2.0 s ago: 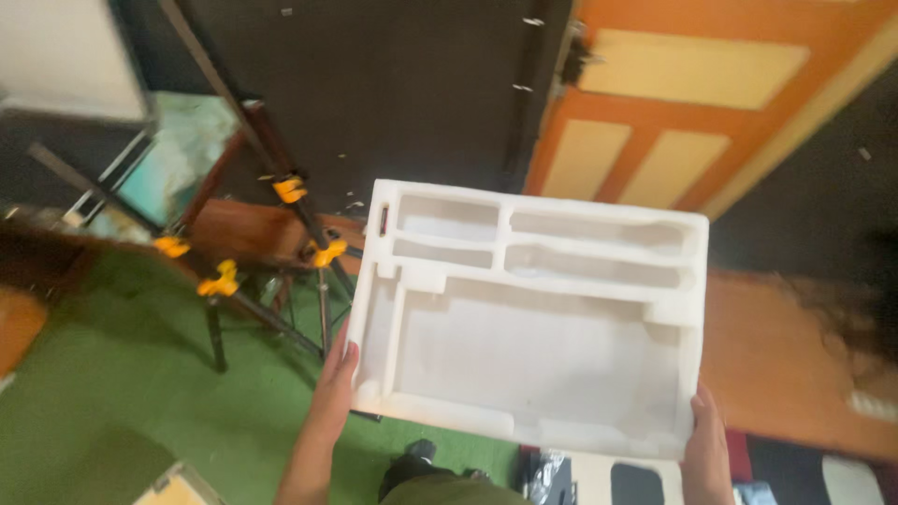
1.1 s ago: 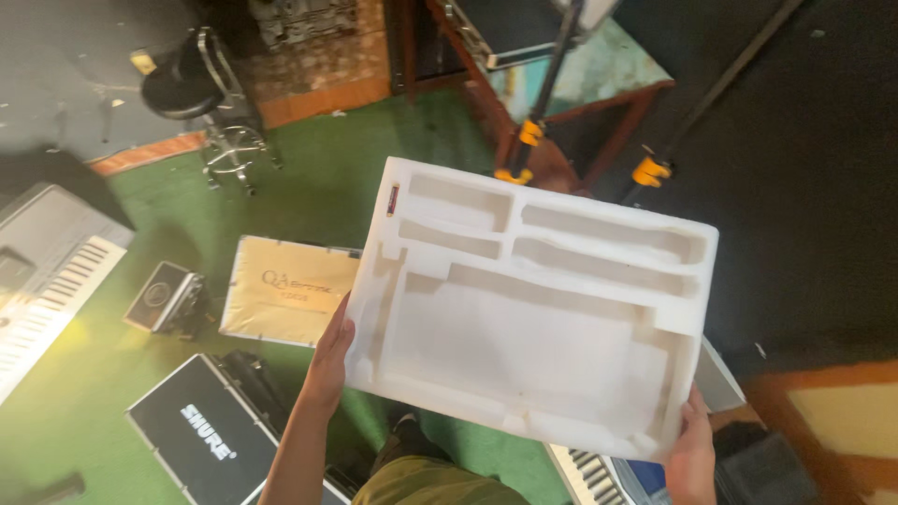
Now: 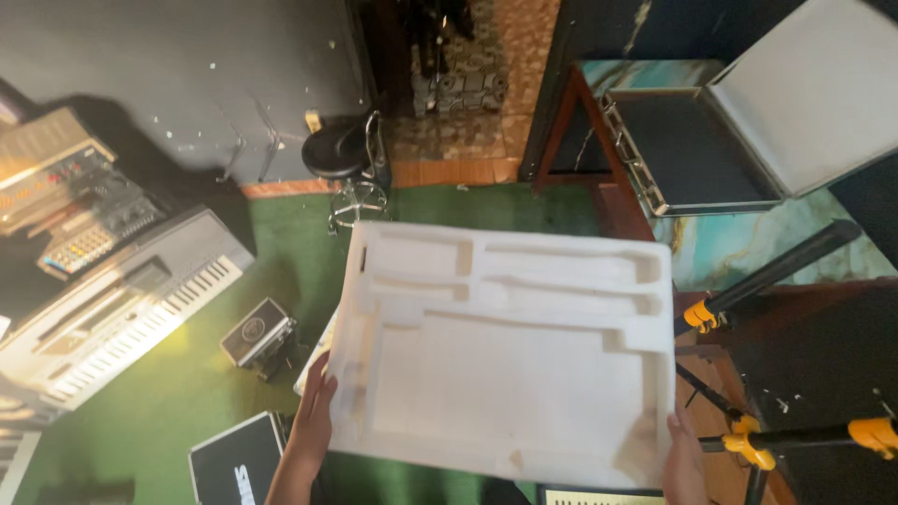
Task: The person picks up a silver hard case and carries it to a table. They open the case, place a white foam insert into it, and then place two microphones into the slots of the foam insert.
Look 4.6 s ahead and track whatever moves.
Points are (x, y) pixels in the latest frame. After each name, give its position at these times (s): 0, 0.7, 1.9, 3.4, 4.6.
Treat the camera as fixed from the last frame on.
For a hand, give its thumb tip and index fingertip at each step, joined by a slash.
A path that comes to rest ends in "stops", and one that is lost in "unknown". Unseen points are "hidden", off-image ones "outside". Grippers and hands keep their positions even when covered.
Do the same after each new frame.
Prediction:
white foam insert: (502, 351) (503, 238) (493, 123) (598, 44) (702, 56)
left hand: (330, 383)/(331, 358) (363, 265)/(363, 256) (389, 129)/(388, 127) (532, 23)/(531, 25) (646, 24)/(647, 27)
right hand: (671, 422)/(664, 400) (623, 284)/(629, 276) (590, 134)/(588, 149) (637, 81)/(653, 83) (719, 94)/(726, 102)

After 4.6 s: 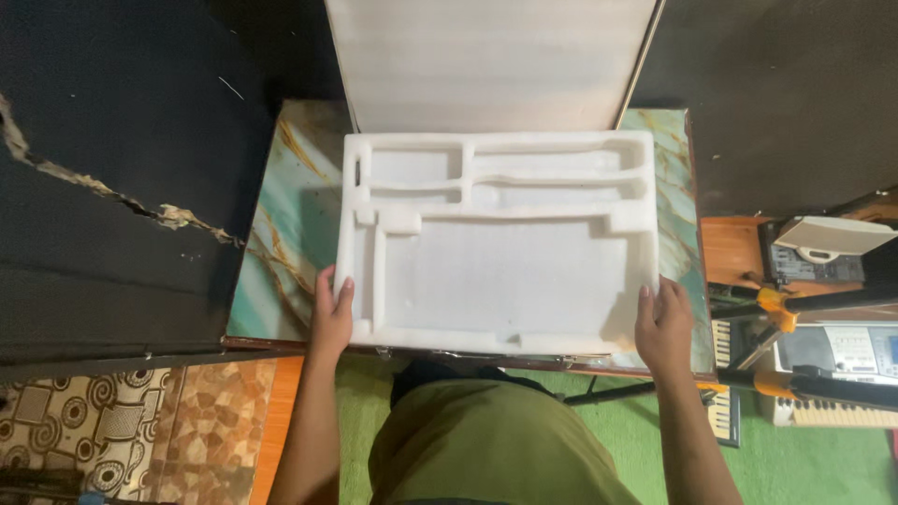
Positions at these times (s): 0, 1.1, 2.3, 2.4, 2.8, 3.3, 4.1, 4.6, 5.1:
white foam insert: (498, 241) (522, 217) (520, 206) (521, 205) (519, 199) stops
left hand: (349, 283)/(341, 270) (403, 262)/(388, 228) (442, 185)/(425, 154) (442, 185)/(425, 153) (448, 196)/(430, 162) (450, 212)/(432, 182) (514, 261)/(512, 225) (516, 280)/(513, 223) (506, 249)/(503, 212)
right hand: (646, 289)/(655, 276) (633, 276)/(646, 251) (584, 182)/(600, 155) (585, 182)/(600, 155) (594, 194)/(619, 169) (599, 226)/(628, 197) (539, 263)/(549, 218) (539, 284)/(548, 219) (549, 258)/(560, 212)

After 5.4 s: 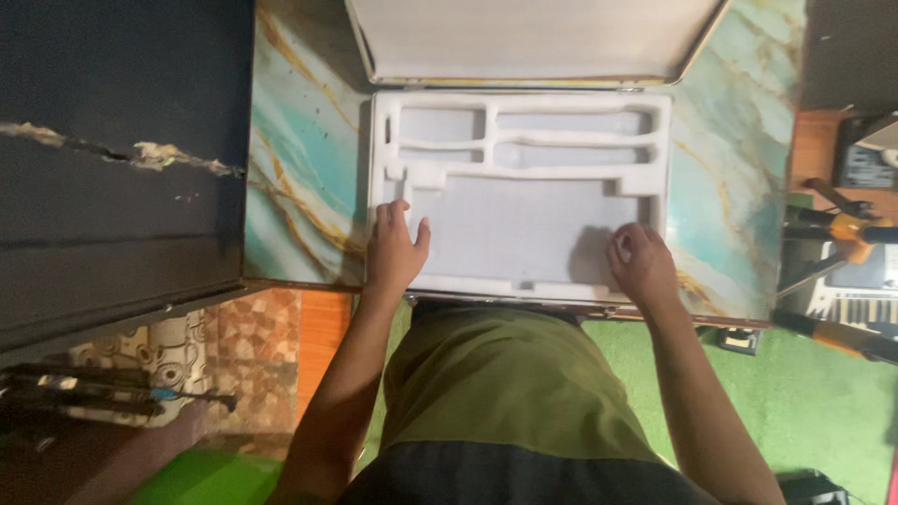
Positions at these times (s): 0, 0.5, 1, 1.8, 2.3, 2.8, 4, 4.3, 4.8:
left hand: (427, 222)/(408, 206) (443, 234)/(420, 192) (418, 217)/(398, 187) (413, 197)/(390, 158) (396, 209)/(370, 148) (338, 294)/(317, 205) (278, 266)/(287, 273) (326, 313)/(346, 288) (484, 426)/(513, 394)
right hand: (609, 241)/(617, 241) (603, 256)/(615, 251) (630, 225)/(640, 211) (616, 211)/(656, 170) (641, 203)/(678, 146) (661, 263)/(706, 198) (604, 357)/(614, 347) (591, 468)/(626, 452) outside

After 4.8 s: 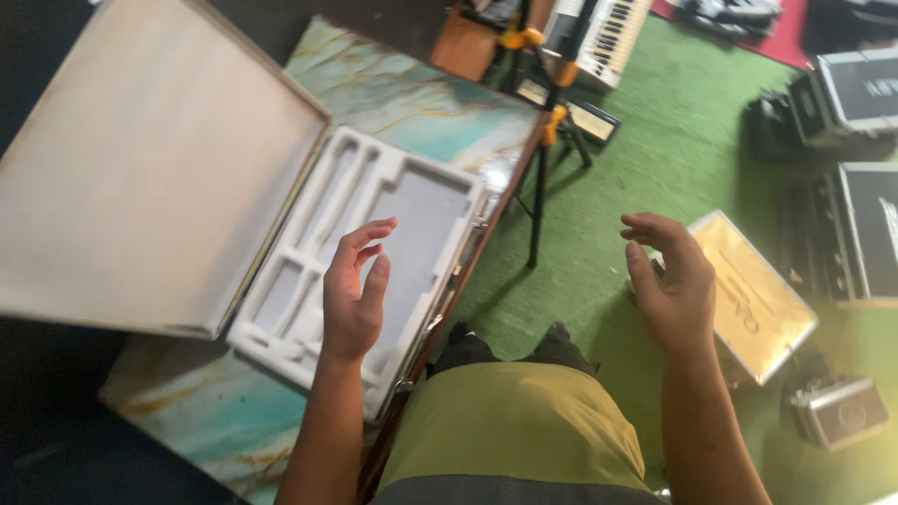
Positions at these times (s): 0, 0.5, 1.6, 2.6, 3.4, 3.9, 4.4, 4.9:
left hand: (385, 259)/(387, 232) (599, 206)/(605, 170) (862, 90)/(866, 35) outside outside outside outside outside
right hand: (630, 248)/(632, 221) (845, 303)/(880, 273) outside outside outside outside outside outside

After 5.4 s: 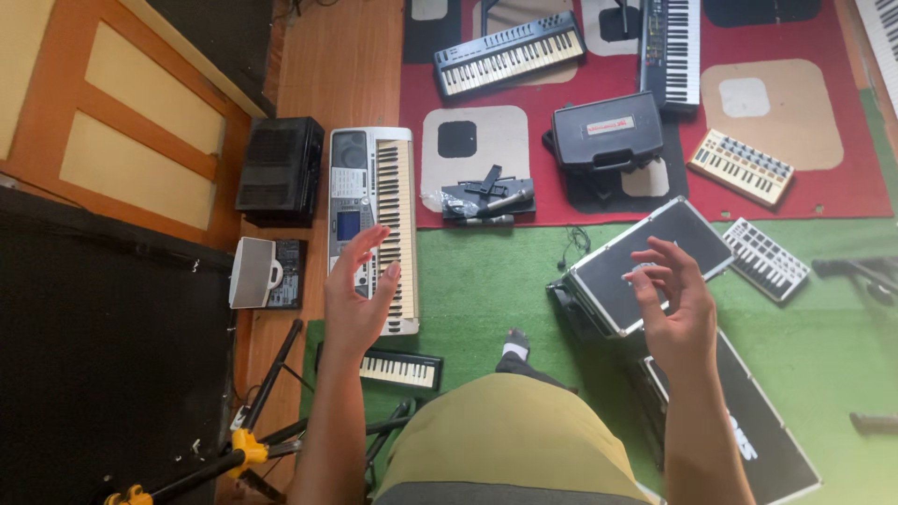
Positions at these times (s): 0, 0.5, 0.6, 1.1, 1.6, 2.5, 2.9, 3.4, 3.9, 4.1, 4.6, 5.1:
grey wireless microphone: (487, 220) (487, 220) (487, 220) (487, 220) (487, 220) (487, 220) (487, 220) (487, 220) (500, 212) (502, 216) (471, 215) (456, 128)
grey wireless microphone: (505, 202) (505, 202) (505, 202) (505, 202) (505, 202) (505, 202) (505, 202) (505, 202) (524, 186) (523, 185) (520, 179) (531, 137)
left hand: (396, 268)/(379, 229) (391, 192)/(375, 160) (393, 177)/(378, 147) (434, 107)/(425, 81) (473, 75)/(469, 56) (468, 101)/(464, 94) (483, 165)/(481, 160) (490, 174)/(491, 167) (491, 170)/(490, 166) (491, 174)/(490, 172) (468, 170)/(461, 165) (462, 72)/(455, 68)
right hand: (638, 276)/(653, 241) (613, 184)/(625, 151) (609, 172)/(621, 140) (607, 122)/(614, 101) (606, 82)/(608, 68) (551, 77)/(552, 71) (535, 124)/(538, 116) (536, 143)/(527, 128) (536, 135)/(529, 128) (535, 134)/(528, 127) (524, 135)/(526, 121) (536, 82)/(554, 71)

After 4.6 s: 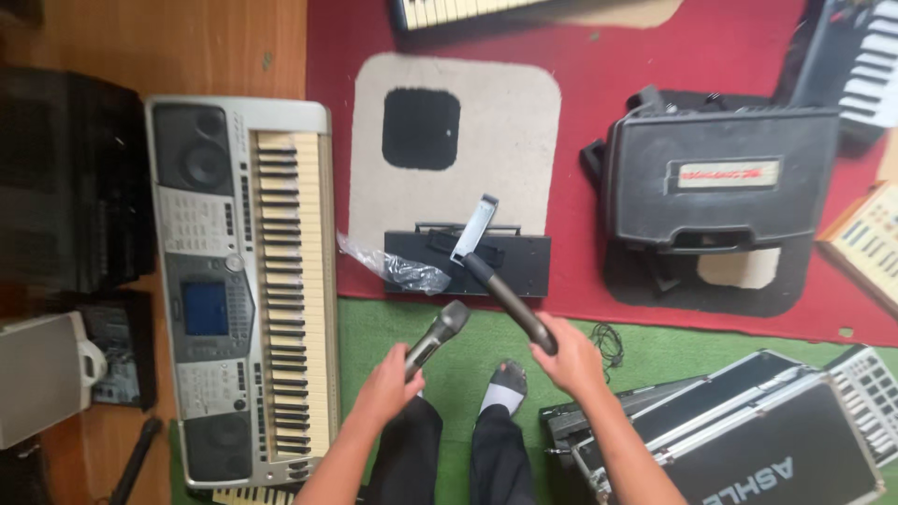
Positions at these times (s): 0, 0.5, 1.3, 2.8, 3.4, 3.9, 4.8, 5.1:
grey wireless microphone: (427, 346) (401, 306) (412, 426) outside outside outside outside outside
grey wireless microphone: (511, 303) (539, 316) (671, 385) outside outside outside outside outside
left hand: (418, 372)/(406, 353) (378, 488)/(361, 428) unknown
right hand: (533, 346)/(541, 311) outside/(664, 473) unknown

